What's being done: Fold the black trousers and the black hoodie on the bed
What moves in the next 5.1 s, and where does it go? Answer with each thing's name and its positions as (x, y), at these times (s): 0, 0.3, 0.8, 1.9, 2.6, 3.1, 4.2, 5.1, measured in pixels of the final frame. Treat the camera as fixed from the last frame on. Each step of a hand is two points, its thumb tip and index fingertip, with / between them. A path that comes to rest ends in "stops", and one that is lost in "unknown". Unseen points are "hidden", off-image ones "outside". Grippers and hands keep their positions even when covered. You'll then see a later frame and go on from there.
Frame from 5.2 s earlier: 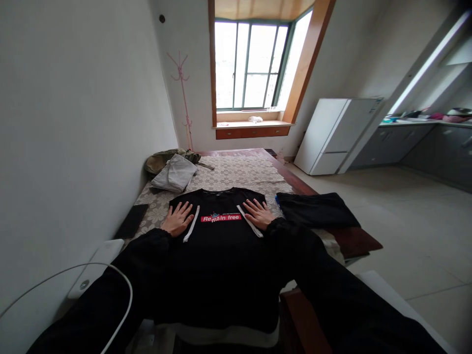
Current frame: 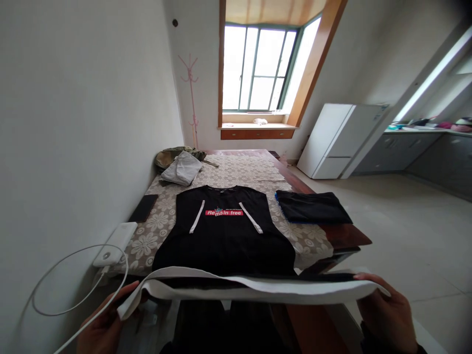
black sleeveless hoodie: (225, 246) (228, 244) (232, 236) (222, 216) (221, 218) (221, 217) (225, 223) (227, 235)
left hand: (137, 302)/(135, 287) (149, 257)/(152, 252) (148, 207)/(148, 205) (175, 186)/(175, 187) (178, 198)/(171, 192) (165, 238)/(156, 227) (160, 246)/(150, 243) (156, 263)/(146, 264)
right hand: (358, 281)/(356, 279) (345, 245)/(340, 243) (325, 204)/(321, 203) (264, 180)/(265, 183) (265, 195)/(266, 190) (285, 240)/(288, 241) (297, 246)/(300, 248) (309, 265)/(311, 269)

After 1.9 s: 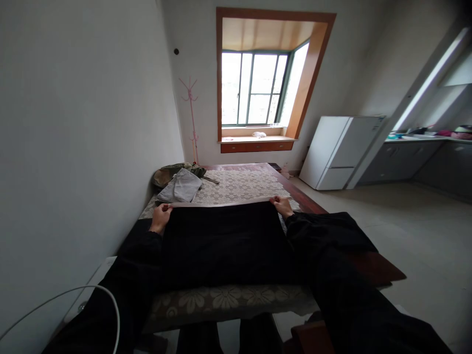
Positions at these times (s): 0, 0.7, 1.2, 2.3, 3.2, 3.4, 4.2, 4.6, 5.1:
black sleeveless hoodie: (225, 243) (224, 246) (223, 248) (228, 256) (231, 272) (231, 273) (232, 271) (236, 276) (229, 245)
left hand: (173, 209)/(172, 209) (175, 223)/(167, 216) (156, 281)/(148, 263) (149, 293)/(138, 287) (143, 320)/(131, 319) (145, 326)/(136, 318) (145, 323)/(143, 314) (132, 320)/(130, 317) (166, 230)/(165, 227)
right hand: (270, 200)/(270, 203) (273, 218)/(273, 212) (302, 278)/(305, 279) (319, 288)/(322, 289) (338, 317)/(339, 320) (333, 318)/(336, 321) (338, 316)/(333, 303) (357, 313)/(350, 308) (291, 220)/(289, 220)

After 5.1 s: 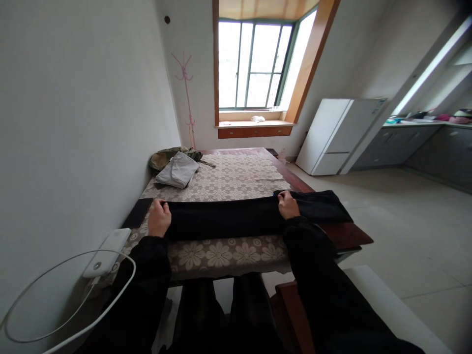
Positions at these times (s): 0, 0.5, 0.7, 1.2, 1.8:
left hand: (166, 206)/(164, 203) (174, 206)/(172, 204) (173, 206)/(172, 204) (225, 217)/(224, 206) (224, 218)/(224, 207)
right hand: (280, 197)/(279, 197) (273, 202)/(273, 202) (274, 202)/(273, 201) (228, 216)/(226, 204) (227, 218)/(225, 206)

